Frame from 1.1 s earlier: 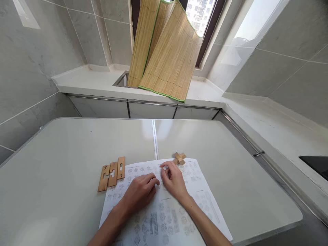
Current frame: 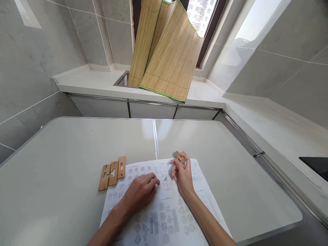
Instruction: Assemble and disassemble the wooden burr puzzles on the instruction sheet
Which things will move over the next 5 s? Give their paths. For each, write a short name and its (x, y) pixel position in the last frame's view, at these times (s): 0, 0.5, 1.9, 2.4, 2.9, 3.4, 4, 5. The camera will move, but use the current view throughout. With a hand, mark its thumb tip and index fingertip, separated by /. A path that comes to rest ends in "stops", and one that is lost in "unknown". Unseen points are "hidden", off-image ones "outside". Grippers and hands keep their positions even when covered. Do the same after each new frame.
small wooden burr puzzle: (180, 157) (171, 159) (156, 175) (153, 171) (157, 174) (152, 171) (156, 173) (155, 173)
left hand: (152, 183)/(157, 187) (154, 181)/(160, 178) (164, 182)/(159, 170) (158, 174)/(155, 167) (162, 179)/(157, 170) (155, 172)/(153, 164) (161, 179)/(158, 167) (150, 181)/(150, 167)
right hand: (176, 159)/(180, 156) (178, 157)/(174, 163) (158, 179)/(162, 180) (154, 183)/(161, 167) (155, 186)/(159, 168) (154, 188)/(152, 167) (158, 179)/(155, 172) (166, 176)/(170, 176)

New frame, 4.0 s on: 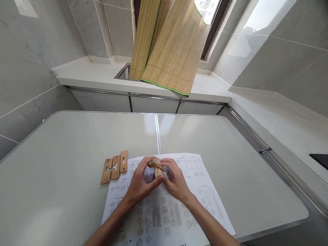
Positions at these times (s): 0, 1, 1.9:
small wooden burr puzzle: (157, 167) (157, 167) (151, 170)
left hand: (163, 174)/(160, 162) (151, 175)/(151, 162) (154, 172)/(158, 161)
right hand: (160, 173)/(157, 166) (168, 170)/(172, 170) (159, 171)/(155, 165)

